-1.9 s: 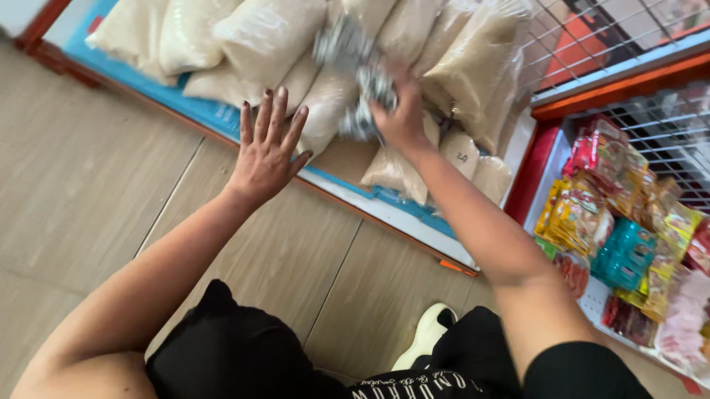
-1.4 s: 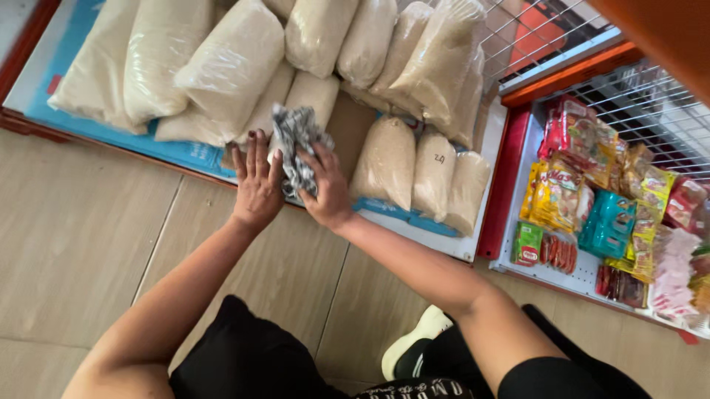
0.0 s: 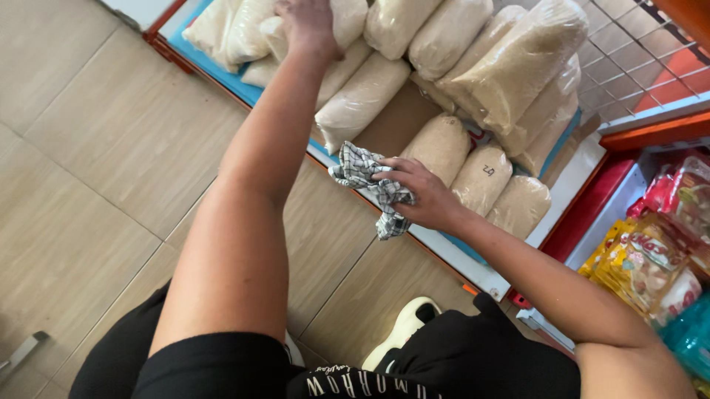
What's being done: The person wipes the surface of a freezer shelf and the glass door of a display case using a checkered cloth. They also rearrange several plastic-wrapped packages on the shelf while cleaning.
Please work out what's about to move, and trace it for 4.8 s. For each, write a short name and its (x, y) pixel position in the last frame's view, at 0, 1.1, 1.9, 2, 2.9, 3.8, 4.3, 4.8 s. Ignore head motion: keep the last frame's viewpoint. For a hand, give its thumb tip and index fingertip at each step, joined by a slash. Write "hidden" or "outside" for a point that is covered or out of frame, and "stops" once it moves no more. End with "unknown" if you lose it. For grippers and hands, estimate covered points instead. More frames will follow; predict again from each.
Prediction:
black-and-white checkered cloth: (372, 185) (347, 252) (387, 171) (391, 152) (313, 258) (313, 258) (324, 245) (332, 123)
plump plastic bag of white sugar: (316, 27) (359, 155) (357, 190) (367, 191) (328, 159) (391, 147) (394, 174) (381, 158)
left hand: (341, 57)/(318, 2) (328, 150)/(366, 156) (343, 168)/(361, 154) (354, 173)/(367, 157) (328, 133)/(326, 125) (390, 148)/(372, 97) (327, 255)/(336, 241) (339, 162)/(319, 125)
right hand: (395, 204)/(374, 176) (373, 277)/(358, 259) (384, 198)/(392, 158) (392, 178)/(411, 130) (377, 179)/(367, 148) (407, 130)/(389, 121) (410, 168)/(395, 159) (380, 157)/(376, 125)

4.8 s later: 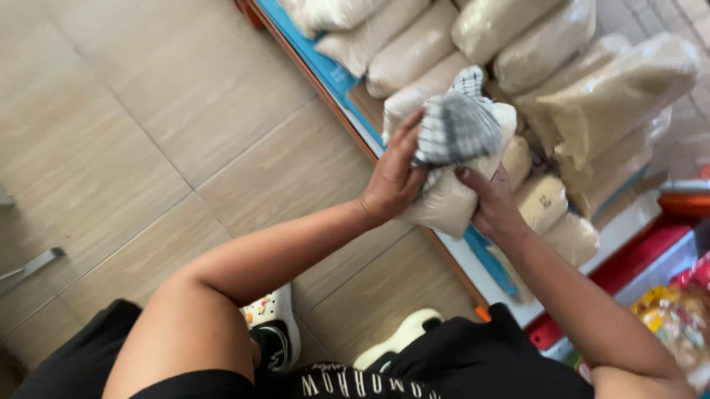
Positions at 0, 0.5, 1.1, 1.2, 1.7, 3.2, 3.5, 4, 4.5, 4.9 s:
black-and-white checkered cloth: (457, 124) (403, 165) (242, 30) (232, 28) (311, 178) (308, 137) stops
plump plastic bag of white sugar: (464, 172) (481, 113) (489, 141) (494, 136) (458, 119) (454, 88) stops
slim plastic bag of white sugar: (344, 11) (344, 11) (344, 11) (344, 11) (344, 11) (425, 34) (430, 38) (436, 37) (425, 36) (423, 33)
left hand: (425, 163)/(424, 123) (375, 178)/(391, 146) (312, 70)/(307, 66) (307, 77)/(303, 74) (337, 180)/(338, 180) (329, 111)/(323, 87) (400, 63)/(401, 8) (402, 93)/(416, 21) (397, 94)/(410, 15) (397, 94)/(410, 19)
right hand: (463, 171)/(464, 141) (489, 113)/(481, 87) (492, 137)/(507, 113) (493, 145)/(505, 124) (452, 105)/(483, 99) (421, 26)/(488, 7) (435, 23)/(489, 17) (436, 12)/(483, 12) (433, 3)/(457, 5) (419, 1)/outside

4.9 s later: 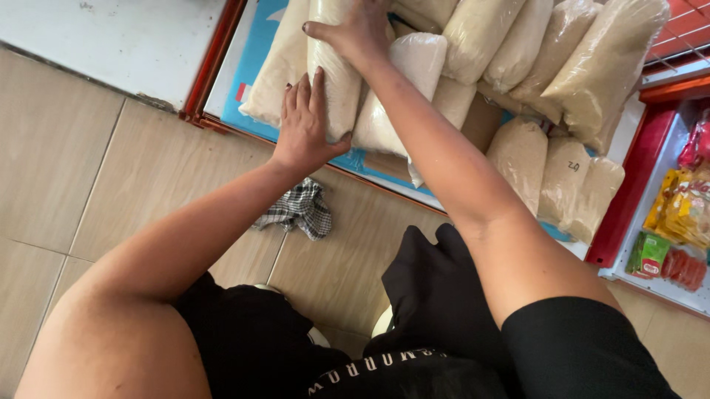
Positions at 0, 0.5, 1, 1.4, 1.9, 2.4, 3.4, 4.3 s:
black-and-white checkered cloth: (297, 208) (297, 208) (297, 208) (297, 208) (296, 211) (297, 209) (418, 200) (414, 222)
slim plastic bag of white sugar: (334, 64) (335, 73) (420, 107) (482, 150) (461, 152) (470, 153) stops
left hand: (346, 139)/(314, 69) (342, 111)/(297, 42) (377, 135)/(361, 109) (305, 182)/(308, 179) (299, 207)/(300, 207) (292, 230)/(298, 208) (374, 210)/(389, 174) (345, 184)/(362, 156)

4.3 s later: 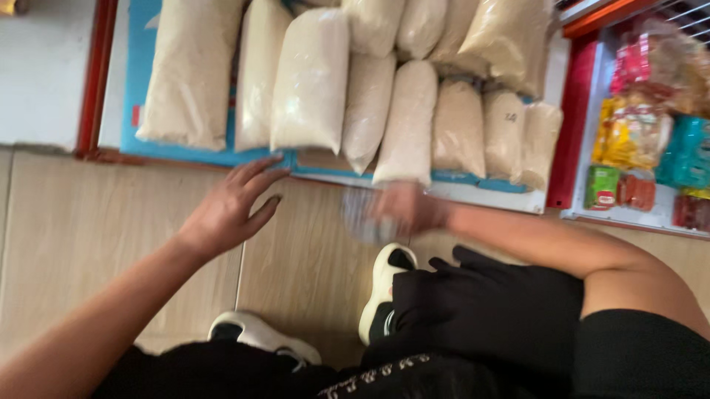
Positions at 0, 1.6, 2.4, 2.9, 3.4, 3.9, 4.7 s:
black-and-white checkered cloth: (369, 214) (289, 52) (202, 28) (259, 249) (242, 250) (225, 220) (232, 88)
long plastic bag of off-white sugar: (191, 69) (191, 69) (191, 69) (199, 61) (162, 80) (154, 142) (169, 134)
left hand: (276, 203)/(285, 169) (284, 204)/(250, 136) (147, 122)/(84, 95) (247, 79)/(171, 22) (179, 80)/(127, 35) (138, 141)/(173, 140) (148, 118)/(193, 116)
right hand: (388, 219)/(373, 198) (305, 113)/(281, 57) (191, 47)/(166, 3) (299, 264)/(265, 261) (281, 259)/(249, 249) (264, 227)/(238, 194) (234, 64)/(224, 39)

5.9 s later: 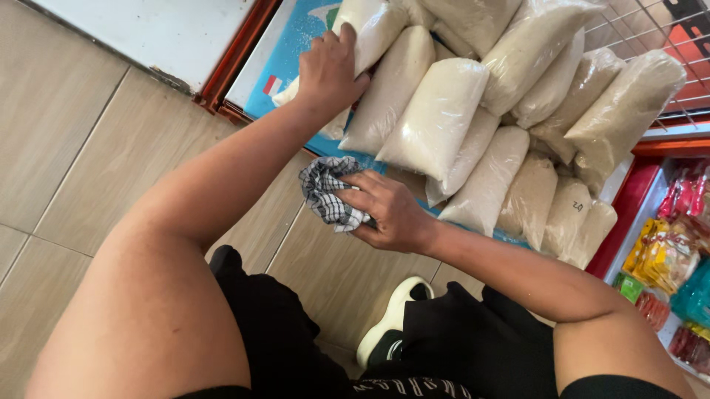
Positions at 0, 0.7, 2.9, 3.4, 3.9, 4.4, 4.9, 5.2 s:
black-and-white checkered cloth: (335, 193) (372, 23) (364, 9) (313, 67) (284, 103) (275, 104) (345, 63) (355, 118)
long plastic bag of off-white sugar: (342, 55) (335, 75) stops
left hand: (365, 78)/(343, 26) (324, 84)/(291, 33) (252, 102)/(231, 66) (236, 87)/(224, 59) (250, 118)/(227, 74) (238, 106)/(216, 66) (250, 107)/(226, 60) (304, 159)/(297, 101)
right hand: (344, 227)/(336, 192) (338, 9)/outside outside (279, 70)/(272, 45) (259, 164)/(241, 148) (282, 143)/(254, 125) (348, 111)/(326, 79) (359, 146)/(347, 137)

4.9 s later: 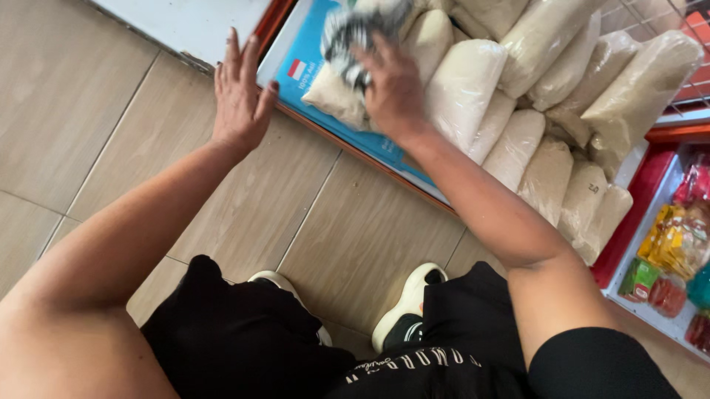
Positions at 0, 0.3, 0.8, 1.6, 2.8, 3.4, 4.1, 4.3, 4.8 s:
black-and-white checkered cloth: (357, 42) (368, 98) (364, 159) (346, 205) stops
left hand: (276, 84)/(252, 37) (330, 134)/(321, 76) (336, 130)/(329, 73) (348, 167)/(361, 123) (370, 134)/(391, 84) (362, 133)/(387, 89) (360, 147)/(374, 94) (358, 146)/(369, 93) (355, 148)/(365, 91)
right hand: (372, 84)/(351, 52) (383, 119)/(370, 110) (391, 184)/(370, 173) (410, 144)/(404, 94) (417, 142)/(408, 91) (416, 128)/(409, 93) (505, 98)/(520, 41) (494, 92)/(511, 38) (485, 77)/(503, 32)

